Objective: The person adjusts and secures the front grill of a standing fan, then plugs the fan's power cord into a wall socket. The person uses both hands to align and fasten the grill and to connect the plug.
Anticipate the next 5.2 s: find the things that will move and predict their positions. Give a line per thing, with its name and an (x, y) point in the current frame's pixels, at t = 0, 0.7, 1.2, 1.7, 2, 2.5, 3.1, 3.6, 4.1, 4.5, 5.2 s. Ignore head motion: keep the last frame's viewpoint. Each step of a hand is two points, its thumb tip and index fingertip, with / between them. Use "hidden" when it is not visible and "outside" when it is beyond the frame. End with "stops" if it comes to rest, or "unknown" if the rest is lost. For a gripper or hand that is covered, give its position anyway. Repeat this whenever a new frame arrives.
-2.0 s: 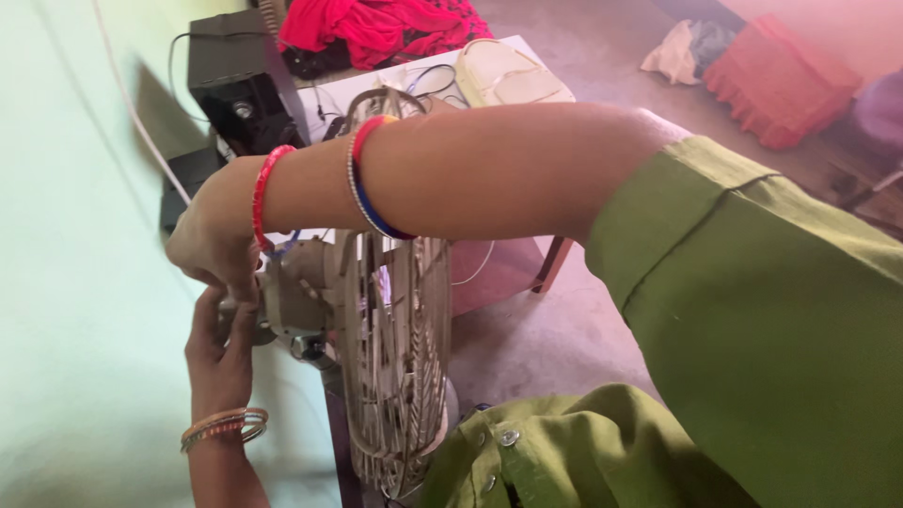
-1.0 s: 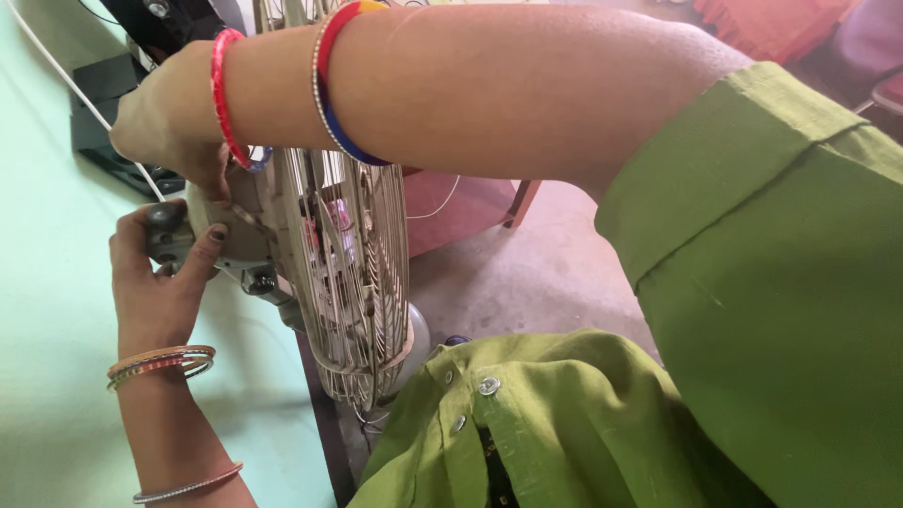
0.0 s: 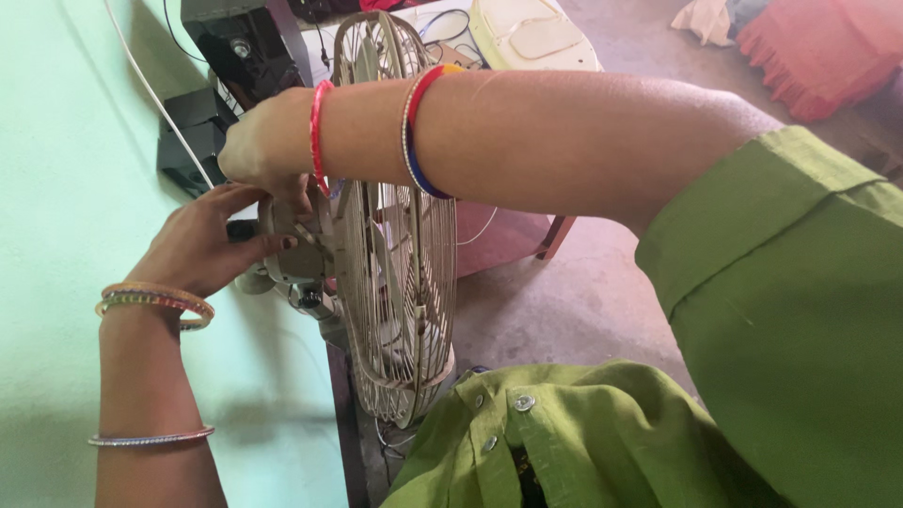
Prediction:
left hand: (282, 244)/(271, 196) (308, 255)/(275, 205) (313, 257)/(285, 203) (327, 268)/(286, 195) (320, 265)/(287, 195) (317, 259)/(286, 195) (316, 260)/(285, 200) (313, 260)/(285, 201) (311, 265)/(282, 206) (311, 271)/(277, 207) (293, 300)/(263, 197)
right hand: (314, 218)/(276, 188) (314, 221)/(288, 189) (306, 219)/(290, 194) (316, 211)/(300, 191) (319, 208)/(299, 192) (320, 214)/(298, 192) (315, 217)/(297, 192) (315, 224)/(295, 195) (314, 224)/(289, 194) stops

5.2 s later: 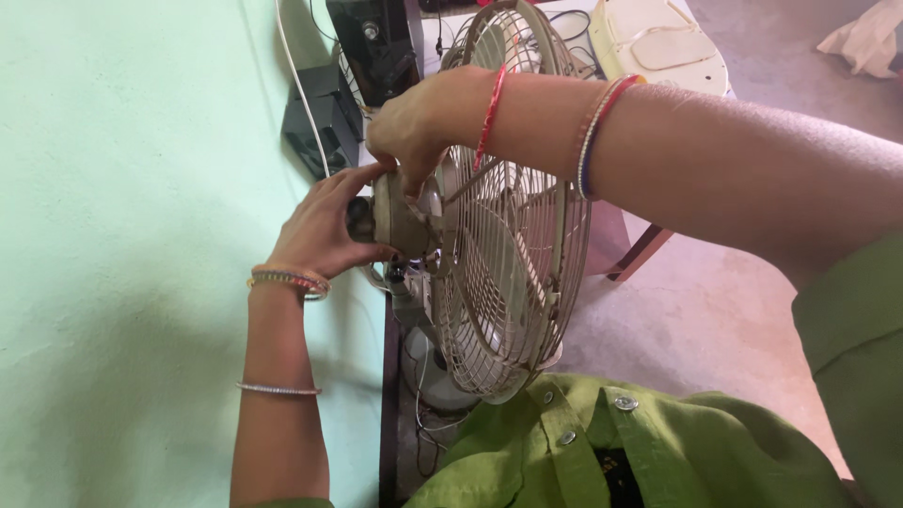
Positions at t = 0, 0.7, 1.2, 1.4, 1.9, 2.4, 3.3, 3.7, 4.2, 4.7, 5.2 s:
grey metal pedestal fan: (487, 226) (496, 230) (503, 236) (505, 225) (508, 224) (480, 226) (474, 247) (465, 256) (456, 242) (465, 165) (465, 165)
left hand: (388, 263)/(381, 164) (384, 262)/(369, 228) (401, 249)/(356, 178) (413, 205)/(404, 162) (423, 165)/(426, 161) (414, 173)/(426, 166) (492, 140)/(487, 124) (500, 105)/(477, 76) (460, 81)/(452, 63) (461, 16)/(444, 40) (427, 41)/(393, 19)
right hand: (420, 203)/(399, 167) (426, 210)/(391, 168) (416, 173)/(399, 144) (413, 155)/(403, 131) (432, 152)/(416, 132) (429, 86)/(429, 73) (464, 61)/(469, 102) (459, 60)/(466, 83) (445, 38)/(432, 54) outside/(426, 28) (404, 8)/(389, 30)

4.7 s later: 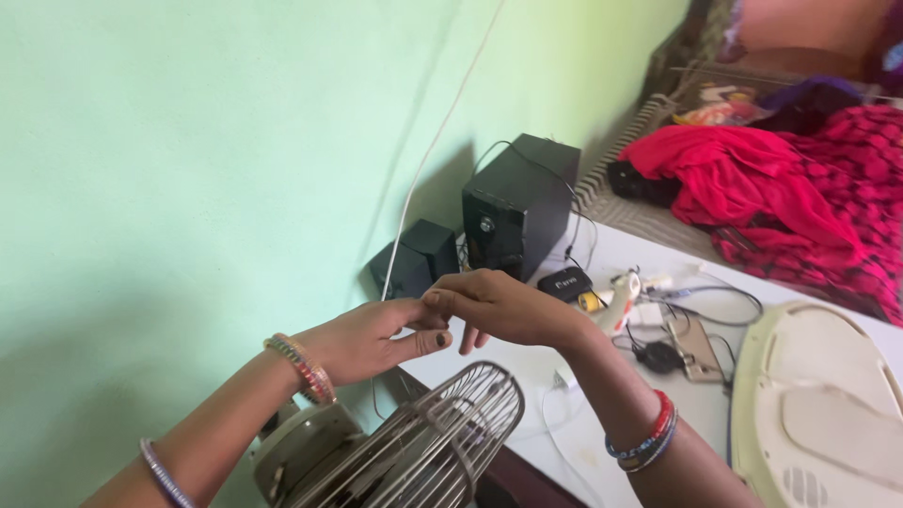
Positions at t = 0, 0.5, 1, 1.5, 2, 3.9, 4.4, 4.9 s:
white power cord with plug: (423, 162) (423, 162) (423, 162) (423, 162) (423, 162) (423, 162) (423, 162) (414, 57)
left hand: (445, 338)/(446, 327) (413, 332)/(415, 279) (391, 306)/(403, 259) (447, 177)/(435, 145) (451, 125)/(432, 88) (402, 21)/outside (404, 24)/outside (417, 45)/(422, 8)
right hand: (436, 297)/(427, 312) (432, 274)/(420, 276) (433, 220)/(430, 226) (439, 139)/(459, 125) (451, 77)/(452, 77) unknown

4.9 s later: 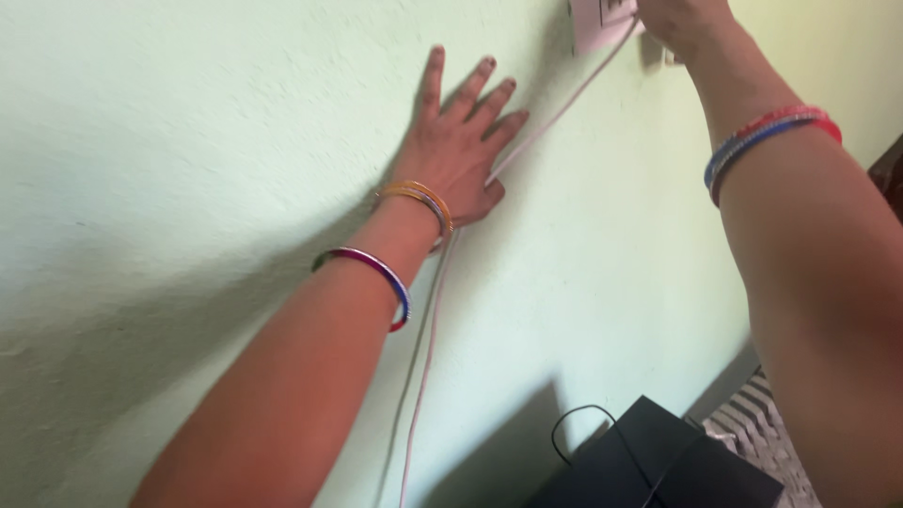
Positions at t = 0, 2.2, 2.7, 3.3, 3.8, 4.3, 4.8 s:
white power cord with plug: (501, 169) hidden hidden (580, 149) (508, 202) (510, 327) outside
left hand: (498, 183)/(520, 110) (531, 162)/(554, 82) (529, 169)/(555, 91) (504, 202)/(507, 188) (422, 256)/(453, 282) (371, 414)/(431, 438) unknown

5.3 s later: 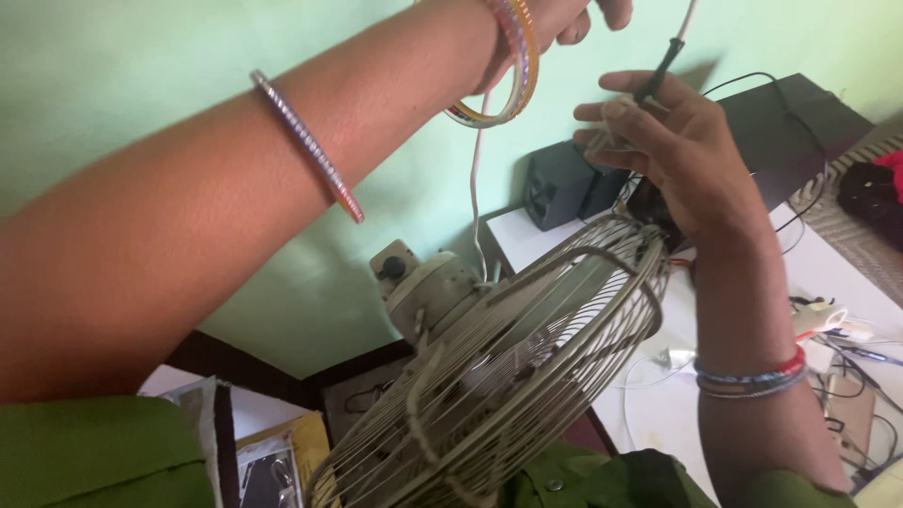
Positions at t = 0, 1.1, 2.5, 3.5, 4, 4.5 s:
white power cord with plug: (670, 54) (459, 175) (315, 269) (360, 205) (255, 295) (263, 281)
right hand: (616, 110)/(606, 84) (390, 252)/(399, 175) (374, 277)/(363, 254) unknown

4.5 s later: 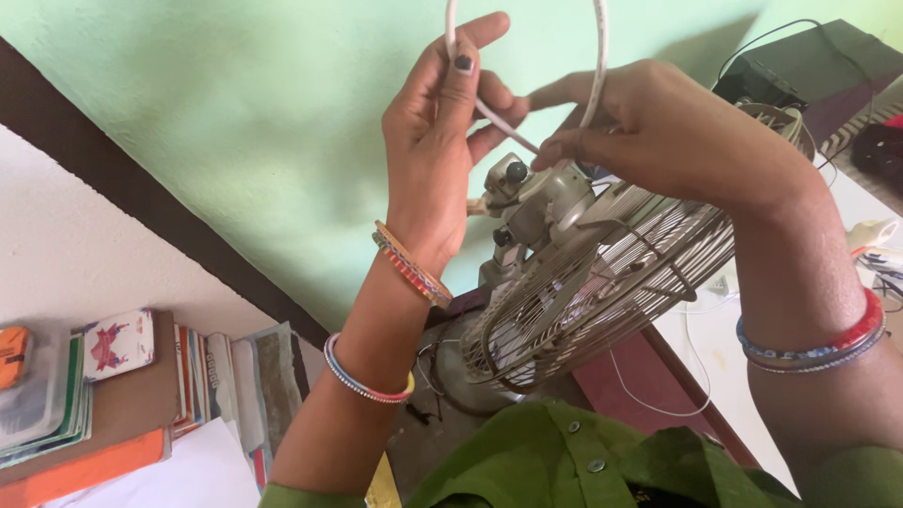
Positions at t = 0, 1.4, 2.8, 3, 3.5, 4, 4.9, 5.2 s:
white power cord with plug: (515, 134) (583, 7) (591, 17) (597, 76) (560, 182) (565, 54) (652, 69) (706, 38)
left hand: (464, 53)/(501, 27) (568, 66)/(578, 65) (550, 112)/(547, 124) (523, 39)/(523, 57) outside (419, 5)/(411, 9) (592, 22)/(562, 44) (512, 93)/(505, 114)
right hand: (555, 146)/(535, 128) outside outside outside (625, 15)/(604, 10) (688, 5)/(680, 24) outside unknown

